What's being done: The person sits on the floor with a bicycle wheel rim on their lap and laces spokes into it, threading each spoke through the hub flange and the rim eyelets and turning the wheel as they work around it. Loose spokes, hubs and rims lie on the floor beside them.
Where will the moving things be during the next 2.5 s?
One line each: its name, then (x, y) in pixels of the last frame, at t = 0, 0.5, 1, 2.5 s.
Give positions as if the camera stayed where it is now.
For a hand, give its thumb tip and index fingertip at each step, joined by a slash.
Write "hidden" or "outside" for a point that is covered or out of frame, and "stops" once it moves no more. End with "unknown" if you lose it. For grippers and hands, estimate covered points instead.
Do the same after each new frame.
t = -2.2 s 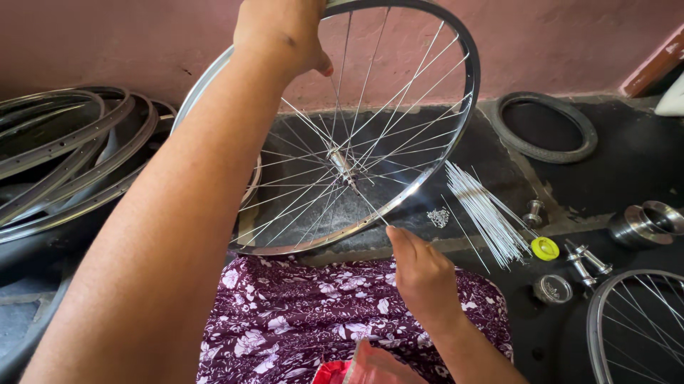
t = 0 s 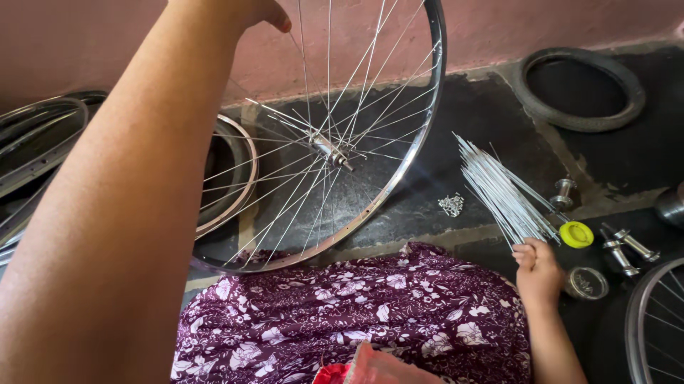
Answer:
thin steel spoke: (500, 217) (386, 231) (381, 223) (351, 209)
right hand: (529, 243)/(526, 234) (467, 296)/(457, 278) (451, 291)/(446, 273) (395, 274)/(391, 259)

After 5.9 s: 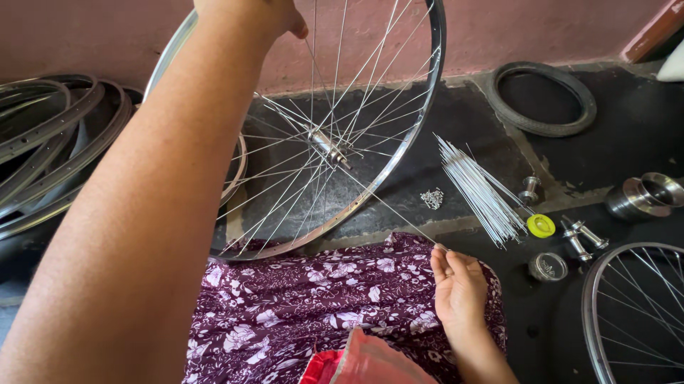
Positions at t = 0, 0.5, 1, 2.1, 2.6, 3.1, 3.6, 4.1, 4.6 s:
thin steel spoke: (388, 206) (387, 204) (369, 190) (362, 188) (332, 162) hidden hidden hidden hidden
right hand: (452, 254)/(453, 253) (449, 251)/(452, 251) (425, 232)/(426, 232) (419, 238)/(425, 238) (371, 191)/(367, 188) (344, 220)/(379, 193) (338, 209)/(354, 173) (343, 199)/(347, 167) (344, 194)/(349, 174)

